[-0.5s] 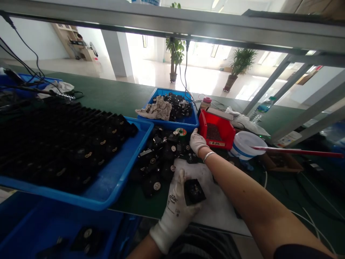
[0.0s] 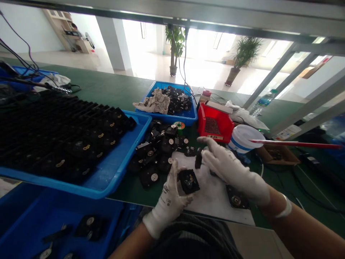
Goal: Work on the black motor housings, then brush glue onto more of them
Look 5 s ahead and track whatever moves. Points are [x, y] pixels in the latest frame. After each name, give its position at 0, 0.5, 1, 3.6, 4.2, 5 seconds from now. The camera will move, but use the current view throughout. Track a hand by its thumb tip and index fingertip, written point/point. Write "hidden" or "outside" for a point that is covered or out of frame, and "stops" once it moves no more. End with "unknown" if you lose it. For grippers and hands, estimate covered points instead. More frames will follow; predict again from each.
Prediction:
black motor housing: [189, 181] [199, 197] [208, 209] [201, 199] [208, 212] [208, 213]
black housing cover plate: [198, 159] [205, 180] [213, 210] hidden hidden hidden
blue test connector with white cable: hidden hidden hidden [324, 231] [237, 220] [236, 220]
left hand: [197, 193]/[175, 159] [205, 217]/[192, 167] [215, 239]/[203, 175] [208, 201]/[199, 184] [221, 219]/[210, 198] [218, 219]/[212, 198]

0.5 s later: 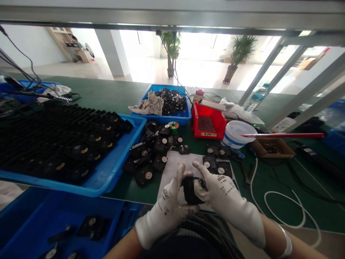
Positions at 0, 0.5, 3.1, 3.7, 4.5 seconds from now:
black motor housing: [189, 191] [198, 202] [192, 193] [197, 205] [198, 206]
black housing cover plate: [195, 175] [203, 203] hidden hidden hidden
blue test connector with white cable: hidden hidden [310, 218] [222, 210] [222, 210]
left hand: [196, 210]/[181, 163] [204, 230]/[193, 170] [197, 194]/[191, 179] [208, 210]/[202, 193] [206, 210]/[203, 192]

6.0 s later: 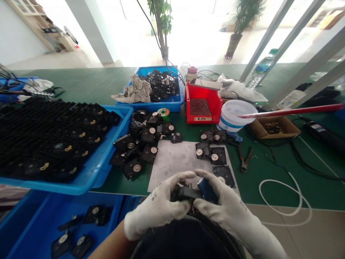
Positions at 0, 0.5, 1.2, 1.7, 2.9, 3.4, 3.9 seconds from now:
black motor housing: [187, 194] [191, 187] [192, 197] [196, 189] [187, 196] stops
blue test connector with white cable: [207, 191] [215, 186] [214, 198] [215, 183] [211, 203] [210, 203] [208, 200]
left hand: [186, 206]/[194, 178] [188, 194]/[190, 172] [191, 201]/[195, 191] [190, 203]/[193, 175] [195, 203]/[194, 183] [195, 203]/[194, 185] [194, 201]/[193, 185]
right hand: [196, 195]/[195, 173] [199, 184]/[206, 168] [200, 195]/[197, 189] [201, 186]/[195, 178] [208, 187]/[200, 175] [206, 187]/[198, 174] [205, 187]/[196, 174]

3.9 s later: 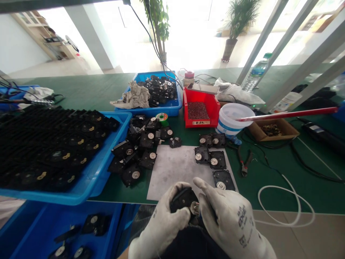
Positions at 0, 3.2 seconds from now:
black motor housing: [185, 203] [180, 222]
left hand: [193, 209]/[192, 192] [182, 238]/[182, 209]
right hand: [204, 194]/[195, 180] [179, 231]/[196, 229]

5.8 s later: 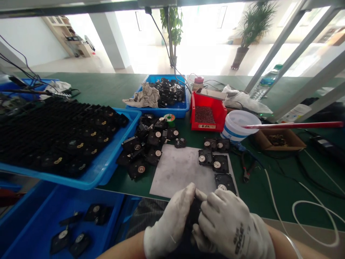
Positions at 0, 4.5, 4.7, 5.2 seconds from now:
black motor housing: [192, 218] [178, 179] [175, 175] [170, 172]
black housing cover plate: [196, 217] [308, 156] stops
left hand: [188, 219]/[187, 190] [176, 196]/[176, 163] [173, 191]/[174, 160] [168, 186]/[169, 157]
right hand: [194, 213]/[204, 223] [241, 166]/[237, 157] [206, 148]/[196, 144] [185, 142]/[183, 138]

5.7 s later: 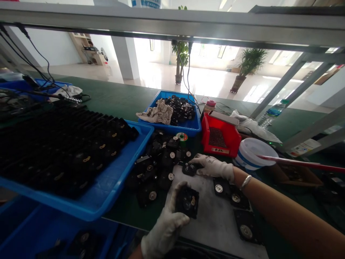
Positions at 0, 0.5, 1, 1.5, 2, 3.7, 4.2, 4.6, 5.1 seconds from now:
black motor housing: [187, 201] [189, 203] [199, 221] [208, 233] [215, 246] hidden [211, 240] [216, 255] [212, 256]
black housing cover plate: [190, 169] [209, 183] [208, 224] [218, 238] [226, 253] hidden hidden hidden hidden
blue test connector with white cable: hidden hidden hidden hidden hidden [266, 185] [261, 202] [254, 223] outside
left hand: [186, 218]/[184, 184] [195, 221]/[187, 185] [199, 245]/[201, 200] [200, 256]/[208, 205] outside/[209, 207] unknown
right hand: [199, 173]/[188, 164] [211, 177]/[210, 185] [208, 213]/[221, 231] [214, 224]/[228, 241] [231, 248]/[215, 233] [263, 190]/[267, 186] unknown

